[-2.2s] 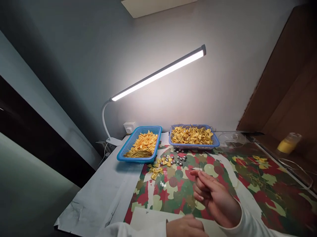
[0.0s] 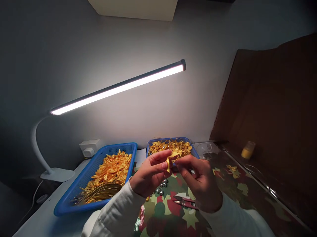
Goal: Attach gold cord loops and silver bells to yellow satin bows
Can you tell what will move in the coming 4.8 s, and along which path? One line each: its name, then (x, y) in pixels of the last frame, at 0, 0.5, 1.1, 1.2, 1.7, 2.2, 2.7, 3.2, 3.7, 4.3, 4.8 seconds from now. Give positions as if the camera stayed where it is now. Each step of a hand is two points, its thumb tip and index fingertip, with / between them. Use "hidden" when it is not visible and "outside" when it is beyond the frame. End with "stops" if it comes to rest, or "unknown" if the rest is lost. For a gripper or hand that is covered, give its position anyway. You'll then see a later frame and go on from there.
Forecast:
yellow satin bow: (171, 160) (171, 160) (171, 159) (172, 159) (175, 164) (173, 163) (172, 174) (195, 191) (177, 186) (187, 200) (187, 194)
sewing needle with thread: (174, 163) (174, 162) (175, 162) (175, 162) (180, 157) (185, 152) (192, 146) (193, 146) (178, 161) stops
left hand: (169, 164)/(168, 152) (168, 164)/(168, 153) (169, 164)/(168, 152) (169, 164)/(168, 152) (174, 169)/(173, 155) (177, 169)/(177, 154) (172, 180)/(177, 170) (164, 188)/(168, 188) (168, 181)/(168, 181) (172, 154)/(170, 160) (177, 160)/(176, 161)
right hand: (179, 166)/(175, 167) (179, 166)/(175, 169) (178, 166)/(175, 168) (178, 165)/(175, 168) (175, 166)/(174, 172) (183, 161)/(179, 158) (204, 148)/(203, 152) (198, 146)/(196, 150) (180, 163)/(178, 165) (175, 165)/(179, 167) (175, 162)/(179, 162)

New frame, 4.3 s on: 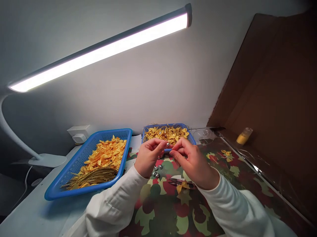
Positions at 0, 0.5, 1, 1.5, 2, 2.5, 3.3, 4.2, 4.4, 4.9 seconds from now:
yellow satin bow: (182, 186) (183, 181) (160, 178) (173, 179) (184, 180) (187, 179) (170, 143) (171, 145) stops
small silver bell: (167, 145) (172, 146) (166, 143) (170, 181) (183, 185) (185, 185) hidden hidden hidden hidden
sewing needle with thread: (170, 149) (173, 148) (165, 152) (167, 154) (181, 143) (196, 126) (180, 147) (177, 149) stops
left hand: (168, 141)/(166, 146) (173, 146)/(172, 148) (168, 143)/(167, 147) (164, 141)/(171, 143) (184, 184)/(187, 177) (188, 178)/(186, 179) (171, 146)/(165, 147) (171, 148)/(167, 149) stops
right hand: (170, 151)/(175, 154) (171, 149)/(176, 149) (168, 157)/(164, 156) (171, 153)/(168, 158) (184, 141)/(181, 144) (194, 131)/(191, 133) (180, 149)/(186, 161) (180, 149)/(186, 161) (180, 150)/(186, 162) (179, 152)/(183, 163)

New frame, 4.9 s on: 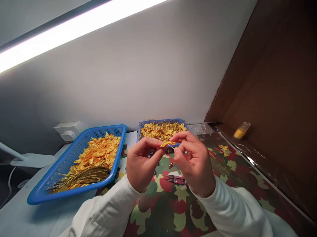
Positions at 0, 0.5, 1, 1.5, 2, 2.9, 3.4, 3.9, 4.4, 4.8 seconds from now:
yellow satin bow: (167, 144) (173, 153) (170, 150) (173, 148) (176, 156) (153, 210) (161, 216) (167, 230) (171, 228) (169, 227)
small silver bell: hidden hidden hidden (171, 156) (177, 160) hidden hidden hidden hidden (170, 235)
sewing needle with thread: (172, 147) (174, 153) (174, 144) (175, 135) (201, 124) (166, 140) (164, 156) (164, 156) (164, 156) (161, 159)
left hand: (166, 147)/(164, 149) (169, 158)/(167, 159) (164, 157)/(163, 159) (167, 152)/(169, 156) (178, 160)/(176, 156) (150, 213)/(156, 212) outside/(168, 223) outside/(169, 226) outside/(170, 226) (155, 222)/(154, 215)
right hand: (176, 150)/(180, 162) (178, 155)/(177, 166) (172, 163)/(179, 150) (184, 131)/(180, 135) (206, 116)/(205, 120) (167, 140)/(166, 143) (162, 155)/(160, 155) unknown

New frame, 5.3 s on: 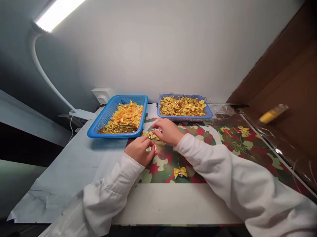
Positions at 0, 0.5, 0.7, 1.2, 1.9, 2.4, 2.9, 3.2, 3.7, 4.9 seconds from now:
gold cord piece: hidden hidden (121, 117) (160, 131) (180, 143) (182, 152) (181, 156) (180, 158) (186, 162) (191, 167)
left hand: (153, 145)/(151, 148) (156, 154)/(153, 155) (155, 149)/(153, 151) (152, 136)/(152, 136) (176, 143)/(173, 150) (184, 148)/(178, 150) (181, 151)/(180, 151) (181, 148)/(177, 145) (182, 156)/(183, 154) (186, 165)/(190, 156)
right hand: (152, 132)/(152, 130) (122, 123)/(123, 117) (122, 115)/(123, 115) (171, 132)/(173, 135) (191, 147)/(188, 152) (186, 150)/(189, 152) (188, 151)/(189, 153) (184, 154)/(185, 156) (186, 154)/(181, 161) (190, 161)/(189, 170)

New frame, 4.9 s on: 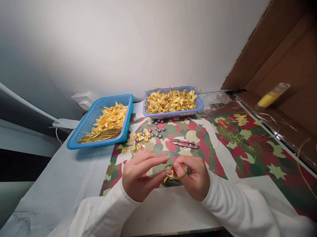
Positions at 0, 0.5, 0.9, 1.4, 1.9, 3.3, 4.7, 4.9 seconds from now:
yellow satin bow: (170, 175) (170, 175) (170, 175) (172, 174) (172, 174) (173, 174) (173, 164) (172, 163)
gold cord piece: (175, 173) (177, 174) (176, 174) (168, 180) (170, 182) (172, 174) (175, 169) (175, 168)
left hand: (169, 172)/(172, 162) (169, 169)/(174, 164) (161, 164)/(167, 162) (166, 169)/(167, 176) (167, 172)/(168, 178) (168, 174)/(166, 175) (172, 162)/(169, 166) (173, 163)/(169, 165)
right hand: (176, 165)/(175, 175) (176, 164)/(174, 176) (176, 163)/(175, 175) (169, 172)/(171, 175) (174, 171)/(176, 178) (175, 170)/(179, 174) (175, 161)/(177, 170) (176, 161)/(176, 169)

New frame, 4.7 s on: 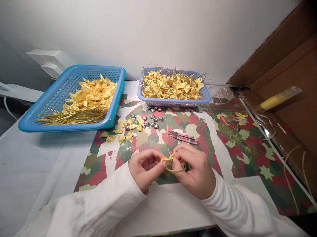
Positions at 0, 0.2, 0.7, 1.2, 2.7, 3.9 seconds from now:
gold cord piece: (174, 169) (175, 168) (170, 169) (166, 166) (165, 163) hidden
left hand: (172, 161)/(166, 163) (172, 161)/(167, 162) (174, 163)/(167, 164) (169, 161)/(163, 166) (162, 161)/(160, 168) unknown
right hand: (176, 160)/(177, 170) (176, 160)/(175, 170) (174, 161)/(175, 171) (173, 168)/(174, 178) (167, 159)/(167, 165) unknown

